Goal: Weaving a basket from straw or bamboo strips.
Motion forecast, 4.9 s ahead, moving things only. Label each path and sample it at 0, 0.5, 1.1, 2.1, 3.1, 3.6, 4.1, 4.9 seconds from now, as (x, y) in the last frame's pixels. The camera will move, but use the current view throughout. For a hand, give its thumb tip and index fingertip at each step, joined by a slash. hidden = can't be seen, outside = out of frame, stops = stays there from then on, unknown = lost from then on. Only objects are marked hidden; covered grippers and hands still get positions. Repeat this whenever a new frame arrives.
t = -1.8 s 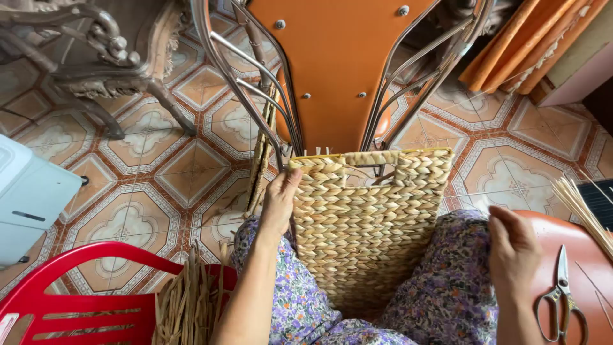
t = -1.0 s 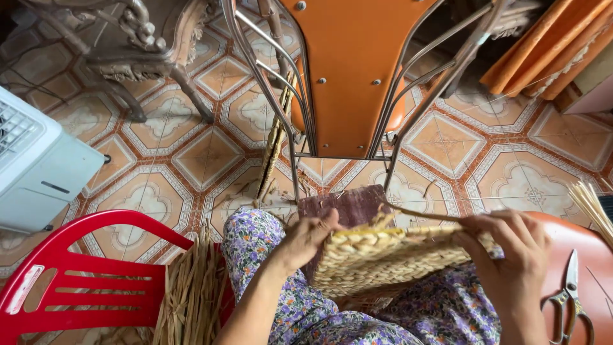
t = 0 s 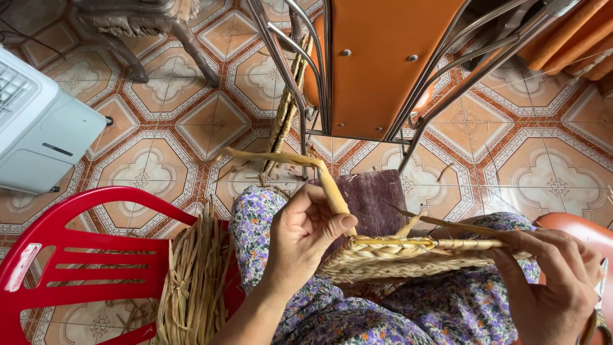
woven straw basket panel: (412, 259) (406, 244) (403, 244) (386, 250) (419, 301) (401, 282) (388, 268) (383, 259)
low purple wooden stool: (369, 203) (369, 203) (369, 203) (369, 203) (369, 203) (383, 211) (375, 184) (347, 185)
long dried straw strip: (321, 172) (297, 161) (297, 172) (276, 187) (221, 279) (229, 253) (234, 235) (289, 193)
left hand: (349, 220)/(341, 210) (334, 201)/(341, 195) (339, 209)/(339, 202) (295, 221)/(311, 219) (296, 298)/(302, 289) unknown
right hand: (493, 254)/(507, 243) (485, 228)/(497, 219) (481, 230)/(496, 223) (461, 261)/(474, 255) (431, 209)/(435, 206) (415, 191)/(414, 199) (414, 167)/(414, 177) unknown

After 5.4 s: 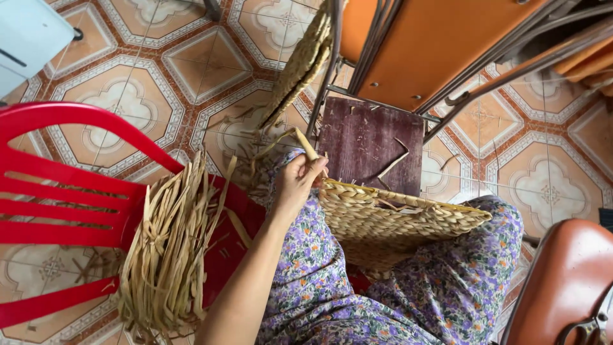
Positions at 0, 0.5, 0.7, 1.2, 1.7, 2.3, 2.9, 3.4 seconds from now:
woven straw basket panel: (388, 223) (392, 223) (381, 227) (386, 223) (388, 224) (389, 228) (427, 240) (427, 240)
metal scissors with loop handles: hidden hidden (431, 211) (395, 181) (374, 181) (375, 184) (434, 184) (488, 198)
long dried straw strip: (299, 134) (323, 125) (326, 123) (319, 128) (324, 126) (327, 124) (392, 188) (455, 195)
left hand: (323, 162)/(325, 163) (341, 150)/(334, 155) (343, 147)/(338, 151) (334, 151)/(332, 150) (339, 149)/(339, 150) (341, 145)/(338, 149) (373, 213)/(380, 229) (405, 244)/(403, 246)

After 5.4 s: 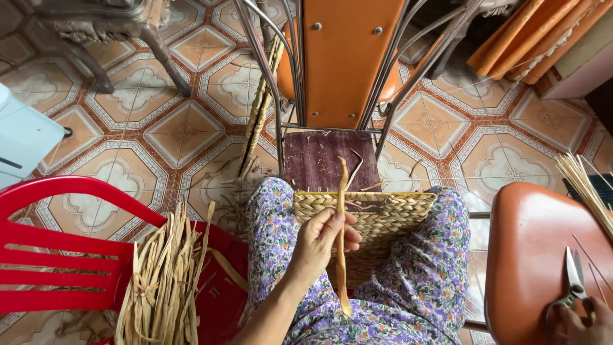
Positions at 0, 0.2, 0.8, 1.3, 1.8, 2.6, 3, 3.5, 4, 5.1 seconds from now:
metal scissors with loop handles: (576, 290) (567, 280) (561, 284) stops
long dried straw strip: (341, 235) (356, 235) (416, 222) (423, 231) (423, 235) (407, 217) (422, 226) (430, 227) (430, 229) (404, 250)
left hand: (337, 214)/(352, 222) (360, 219)/(371, 229) (409, 230)/(410, 252) (405, 254)/(410, 275) (405, 264)/(414, 281) (399, 246)/(401, 262) (412, 261)/(410, 276) (414, 269)/(414, 285) (427, 237)/(429, 258) (294, 210)/(293, 205)
right hand: (562, 304)/(580, 300) (566, 288)/(567, 282) (442, 187)/(431, 192) (448, 195)/(440, 199) (450, 193)/(440, 198) (418, 187)/(409, 192) (441, 185)/(433, 188) (454, 181)/(447, 183) (460, 183)/(452, 184) (423, 213)/(422, 217)

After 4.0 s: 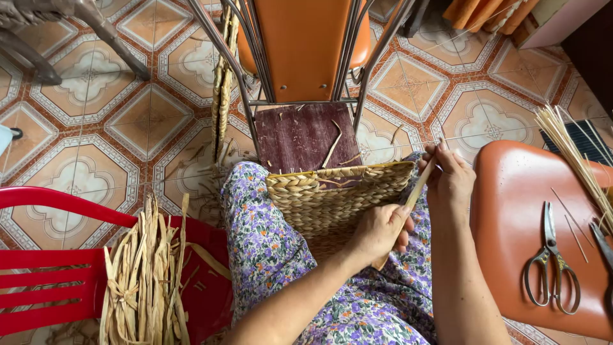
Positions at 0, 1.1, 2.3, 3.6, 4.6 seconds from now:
woven straw basket panel: (335, 206) (321, 213) (269, 200) (260, 186) (264, 188)
long dried straw strip: (412, 199) (387, 223) (338, 212) (348, 191) (286, 170)
left hand: (409, 209)/(412, 230) (267, 196)/(267, 191) (268, 162)/(273, 156) (263, 156)/(272, 156) (262, 163)/(266, 153)
right hand: (440, 147)/(432, 150) (404, 183)/(403, 187) (319, 178)/(316, 172) (281, 182)/(271, 156) (291, 177)/(290, 168)

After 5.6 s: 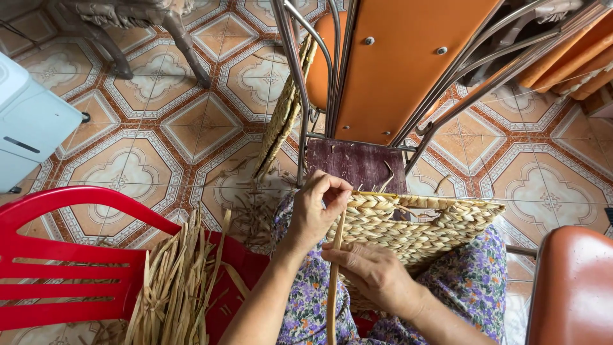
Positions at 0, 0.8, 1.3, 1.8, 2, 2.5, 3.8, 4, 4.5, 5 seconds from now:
long dried straw strip: (334, 268) (371, 146) (353, 164) (350, 168) (348, 172) (350, 167) (401, 246) (374, 154) (362, 160) (359, 167)
right hand: (341, 263)/(328, 252) (388, 110)/(387, 100) (357, 169)/(355, 170) (349, 178)/(344, 177) (349, 185)/(344, 180) (370, 192)/(371, 180) (388, 230)/(386, 223) (374, 152)/(375, 134) (376, 135)/(373, 127) (363, 160)/(359, 163)

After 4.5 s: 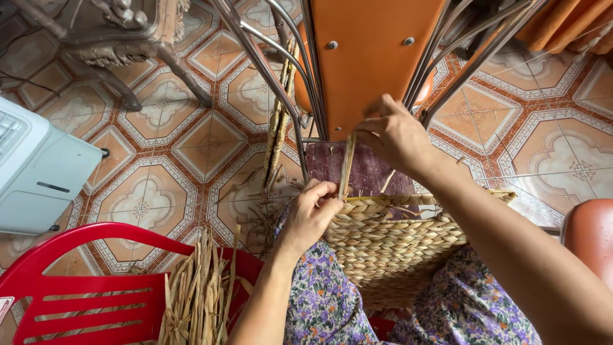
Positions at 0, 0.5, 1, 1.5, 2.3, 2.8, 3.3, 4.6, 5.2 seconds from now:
long dried straw strip: (348, 163) (348, 170) (349, 174) (348, 180) (376, 245) (375, 261) (344, 145) (342, 174) (350, 180)
left hand: (341, 199)/(343, 198) (349, 205)/(340, 201) (350, 205)/(339, 193) (339, 190)/(339, 198) (340, 188)/(340, 198) (338, 202)/(342, 191) (348, 197)/(342, 202) (354, 206)/(335, 193) (347, 190)/(345, 195)
right hand: (358, 137)/(354, 129) (350, 162)/(348, 166) (349, 190)/(346, 182) (372, 186)/(370, 171) (368, 234)/(350, 220) (367, 253)/(356, 234) (350, 138)/(343, 102) (345, 192)/(338, 182) (369, 187)/(371, 177)

